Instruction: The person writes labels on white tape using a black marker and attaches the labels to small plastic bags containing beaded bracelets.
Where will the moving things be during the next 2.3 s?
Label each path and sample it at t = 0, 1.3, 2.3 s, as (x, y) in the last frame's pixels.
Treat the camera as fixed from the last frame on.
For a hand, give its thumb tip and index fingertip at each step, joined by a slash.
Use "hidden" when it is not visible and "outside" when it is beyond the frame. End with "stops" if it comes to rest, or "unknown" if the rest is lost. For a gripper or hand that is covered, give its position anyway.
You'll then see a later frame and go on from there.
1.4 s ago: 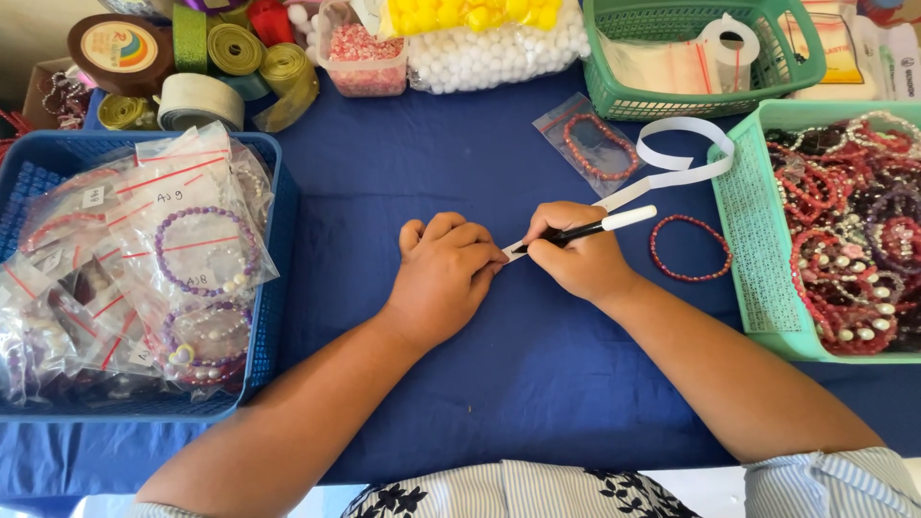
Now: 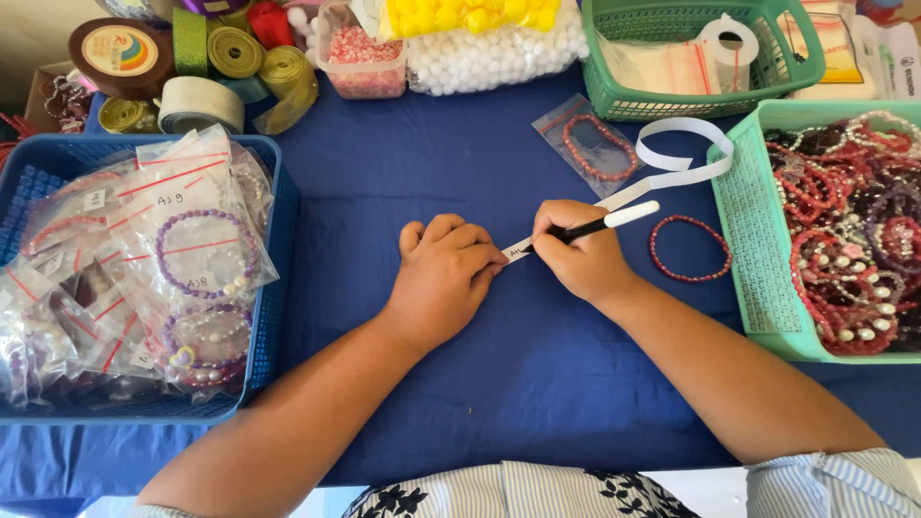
black marker with white cap: (590, 227) (502, 183) (502, 183)
white label tape strip: (655, 180) (658, 171) (640, 168)
left hand: (496, 269)/(500, 266) (502, 265)/(499, 258) (488, 256)/(498, 247)
right hand: (539, 234)/(542, 244) (543, 204)/(537, 194) (506, 257)/(518, 244)

